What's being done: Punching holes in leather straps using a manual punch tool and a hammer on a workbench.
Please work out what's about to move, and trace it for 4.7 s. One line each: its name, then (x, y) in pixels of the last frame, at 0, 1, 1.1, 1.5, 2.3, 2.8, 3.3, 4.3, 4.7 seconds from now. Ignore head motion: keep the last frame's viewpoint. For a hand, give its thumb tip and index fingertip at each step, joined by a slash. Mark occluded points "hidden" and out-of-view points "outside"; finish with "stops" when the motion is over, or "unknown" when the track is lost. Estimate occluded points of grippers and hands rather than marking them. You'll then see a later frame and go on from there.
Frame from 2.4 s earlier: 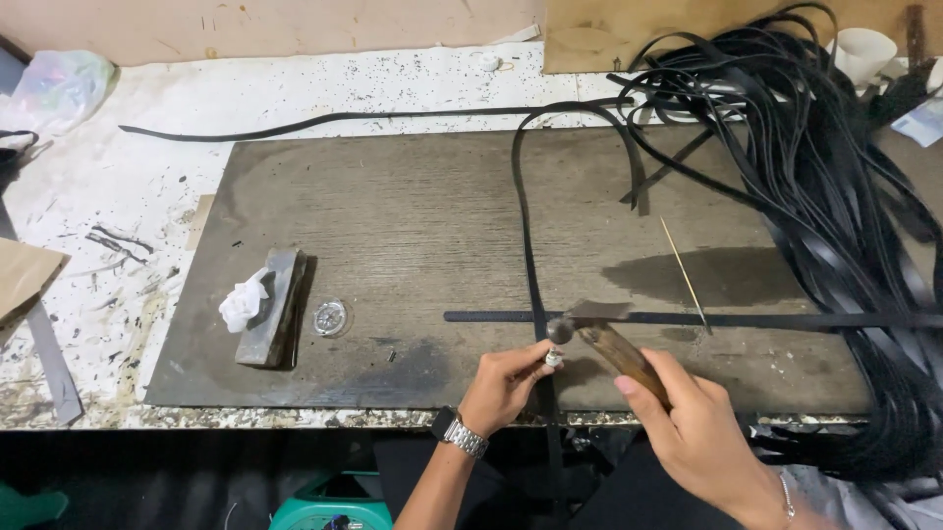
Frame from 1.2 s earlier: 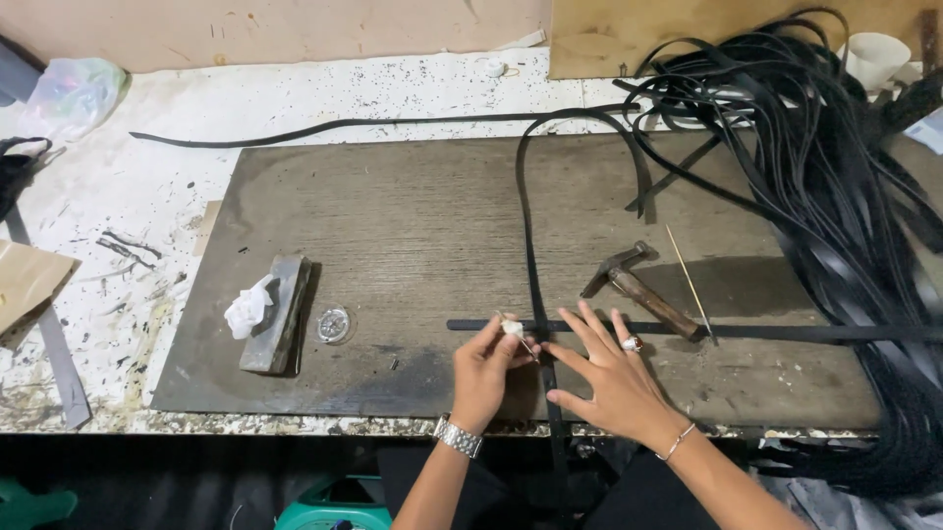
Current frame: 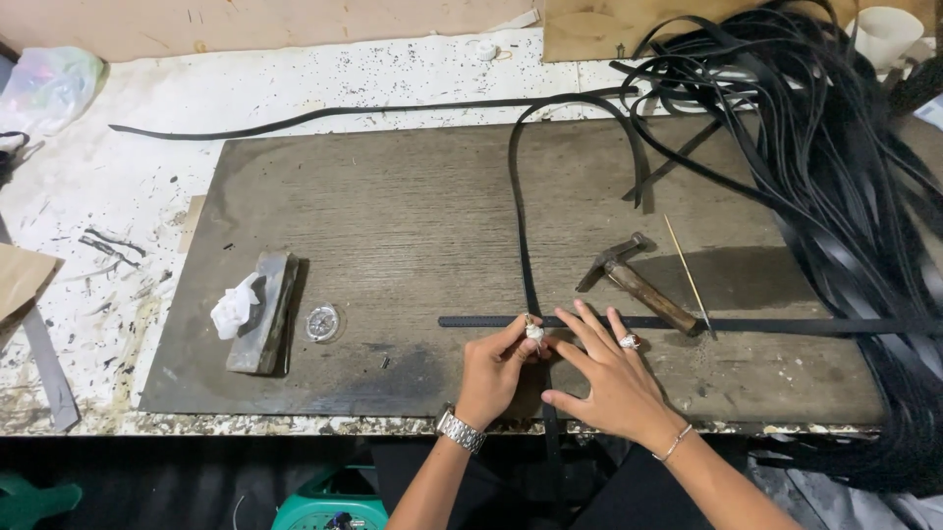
wooden-handled hammer: (638, 286) (637, 280) (638, 279) (603, 358) (645, 292) stops
metal hole punch with white wrapping: (535, 336) (545, 350) (546, 350) (545, 356) (547, 354) (537, 347) (513, 326) (543, 355) (547, 363)
left hand: (536, 339)/(541, 319) (549, 359)/(546, 330) (548, 359)/(548, 331) (540, 363)/(549, 336) (542, 361)/(545, 335) (534, 352)/(535, 323) (515, 330)/(516, 309) (543, 364)/(548, 335) (552, 372)/(553, 345)
right hand: (540, 395)/(546, 346) (632, 299)/(650, 282) (634, 294)/(655, 281) (606, 375)/(602, 363) (640, 311)/(655, 289) (541, 383)/(544, 349) (538, 396)/(539, 344) (547, 391)/(547, 341) (627, 301)/(649, 286)

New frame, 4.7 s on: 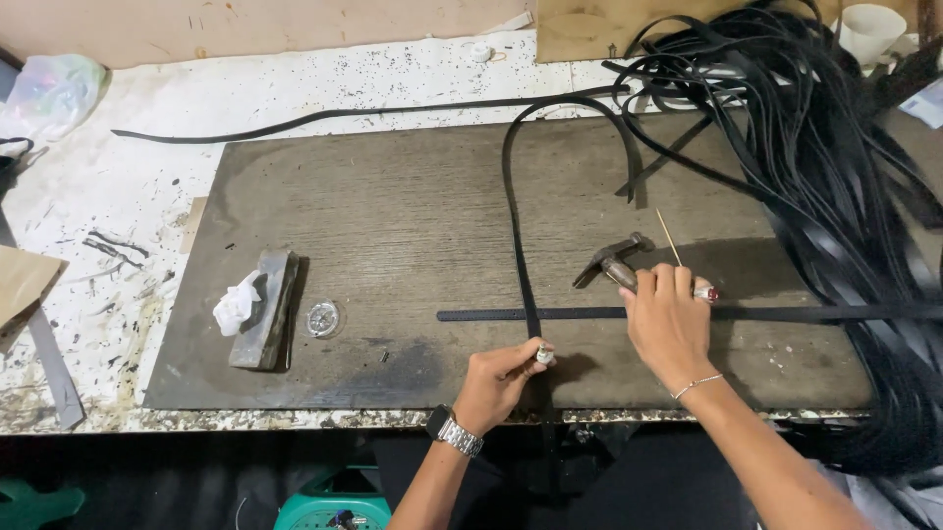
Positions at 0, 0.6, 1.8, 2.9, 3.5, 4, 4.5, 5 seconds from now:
wooden-handled hammer: (635, 283) (599, 354) (619, 285) (619, 285) (619, 282) (589, 351) (594, 347) (626, 281)
metal hole punch with white wrapping: (544, 356) (547, 360) (506, 317) (526, 331) (540, 348) stops
left hand: (549, 365)/(550, 339) (544, 371)/(549, 341) (508, 328)/(514, 307) (528, 338)/(530, 316) (545, 358)/(540, 330) (539, 360)/(544, 334) stops
right hand: (622, 296)/(643, 281) (596, 371)/(603, 375) (538, 383)/(535, 345) (536, 389)/(540, 349) (615, 298)/(627, 277) (594, 372)/(589, 354) (598, 368)/(597, 347) (615, 317)/(602, 281)

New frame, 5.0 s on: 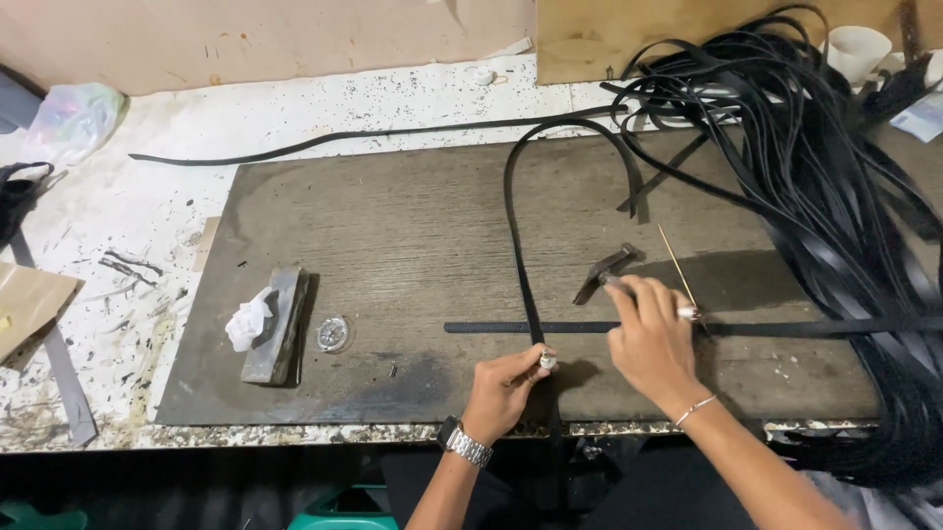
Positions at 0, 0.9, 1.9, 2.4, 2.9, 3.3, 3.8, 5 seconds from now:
wooden-handled hammer: (631, 291) (632, 292) (632, 292) (632, 292) (633, 286) (600, 351) (593, 363) (626, 298)
metal hole punch with white wrapping: (547, 362) (523, 339) (531, 342) (537, 349) (545, 355) (543, 358) (542, 365) (518, 335)
left hand: (547, 369)/(553, 347) (525, 344)/(527, 321) (530, 347)/(534, 329) (534, 357)/(538, 330) (544, 363)/(542, 335) (538, 367)/(545, 339) (540, 368)/(547, 344) (519, 340)/(521, 319)
right hand: (620, 328)/(607, 292) (542, 408)/(543, 357) (541, 408)/(545, 355) (544, 404)/(543, 346) (629, 300)/(642, 283) (605, 372)/(600, 357) (594, 381)/(590, 366) (542, 398)/(539, 349)

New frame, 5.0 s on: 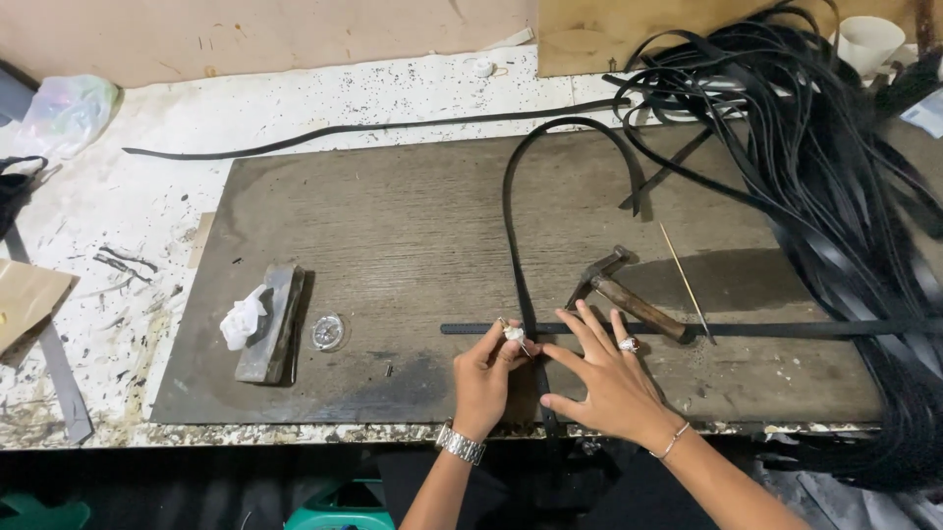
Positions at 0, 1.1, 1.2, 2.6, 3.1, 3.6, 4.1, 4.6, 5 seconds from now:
metal hole punch with white wrapping: (516, 336) (538, 350) (539, 351) (540, 351) (491, 328) (523, 346) (534, 352) stops
left hand: (517, 342)/(520, 320) (532, 358)/(542, 333) (532, 359)/(543, 334) (533, 359)/(545, 335) (495, 335)/(499, 315) (525, 351)/(530, 331) (534, 359)/(541, 338) (532, 363)/(535, 332) (532, 367)/(537, 336)
right hand: (541, 399)/(538, 350) (606, 323)/(623, 289) (616, 316)/(633, 289) (629, 310)/(627, 281) (539, 389)/(532, 346) (538, 395)/(534, 349) (540, 395)/(534, 349) (539, 391)/(535, 350) (542, 385)/(537, 347)

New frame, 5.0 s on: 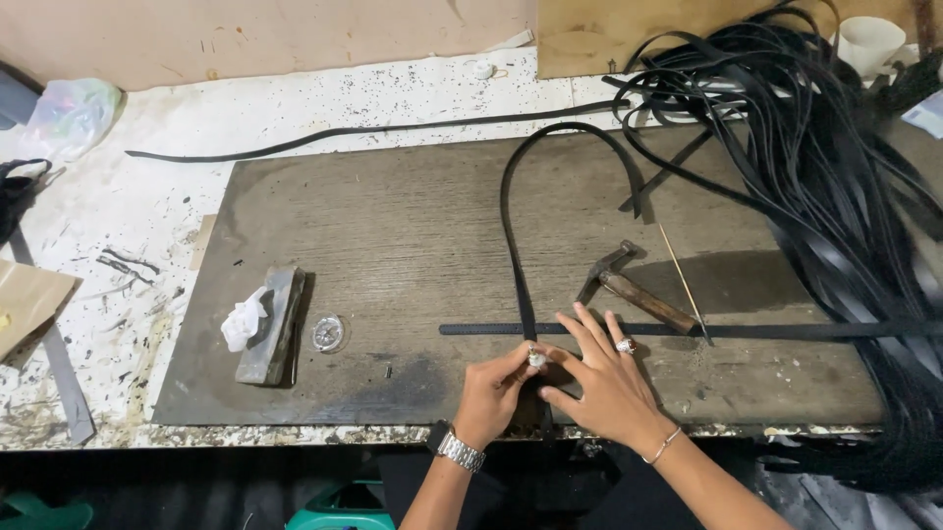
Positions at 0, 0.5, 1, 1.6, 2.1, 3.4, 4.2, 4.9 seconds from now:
wooden-handled hammer: (638, 294) (634, 293) (589, 355) (602, 342) (631, 297) stops
metal hole punch with white wrapping: (536, 359) (539, 360) (539, 360) (541, 364) (536, 358) (518, 339) (521, 341) (533, 351)
left hand: (532, 368)/(537, 338) (538, 370)/(542, 344) (537, 372)/(542, 343) (538, 376)/(545, 346) (535, 368)/(538, 340) (520, 345)/(524, 329) (522, 347)/(525, 326) (533, 359)/(530, 331)
right hand: (542, 386)/(538, 349) (624, 298)/(633, 274) (587, 370)/(581, 350) (593, 352)/(595, 329) (553, 373)/(545, 328) (534, 404)/(535, 353) (534, 405)/(536, 355) (624, 313)/(640, 292)

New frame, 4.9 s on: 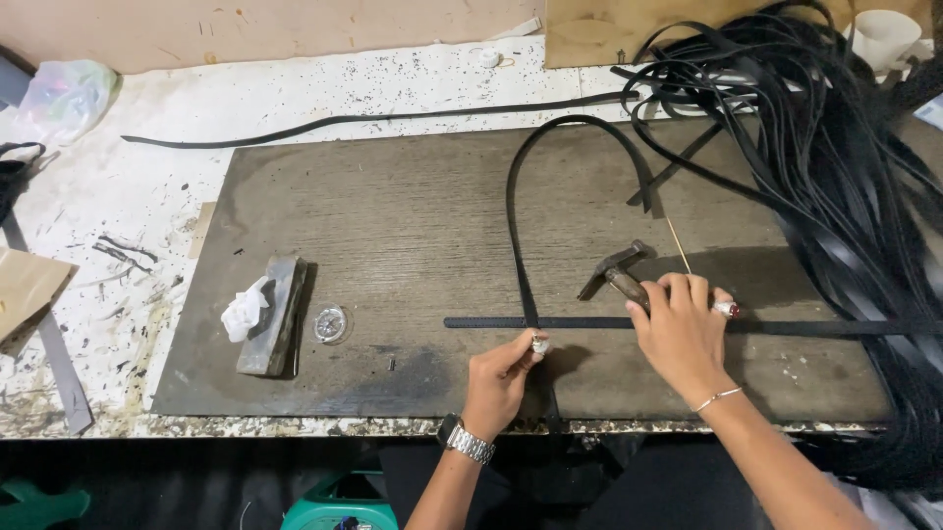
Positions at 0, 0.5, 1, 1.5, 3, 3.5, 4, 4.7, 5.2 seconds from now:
wooden-handled hammer: (638, 293) (598, 342) (591, 349) (631, 289) stops
metal hole punch with white wrapping: (539, 346) (540, 345) (541, 354) (542, 349) (461, 320) (446, 327) (447, 328) (439, 339) (439, 339)
left hand: (539, 354)/(537, 325) (535, 354)/(540, 326) (534, 357)/(544, 328) (536, 356)/(547, 331) (466, 326)/(461, 312) (452, 340)/(455, 336) (454, 342)/(456, 331) (545, 368)/(543, 350) (540, 350)/(542, 333)
right hand: (630, 309)/(647, 288) (601, 359)/(593, 338) (592, 365)/(587, 351) (614, 315)/(616, 280) (543, 384)/(543, 334) (541, 384)/(552, 340) (547, 382)/(559, 344) (557, 386)/(557, 365) (581, 394)/(559, 377)

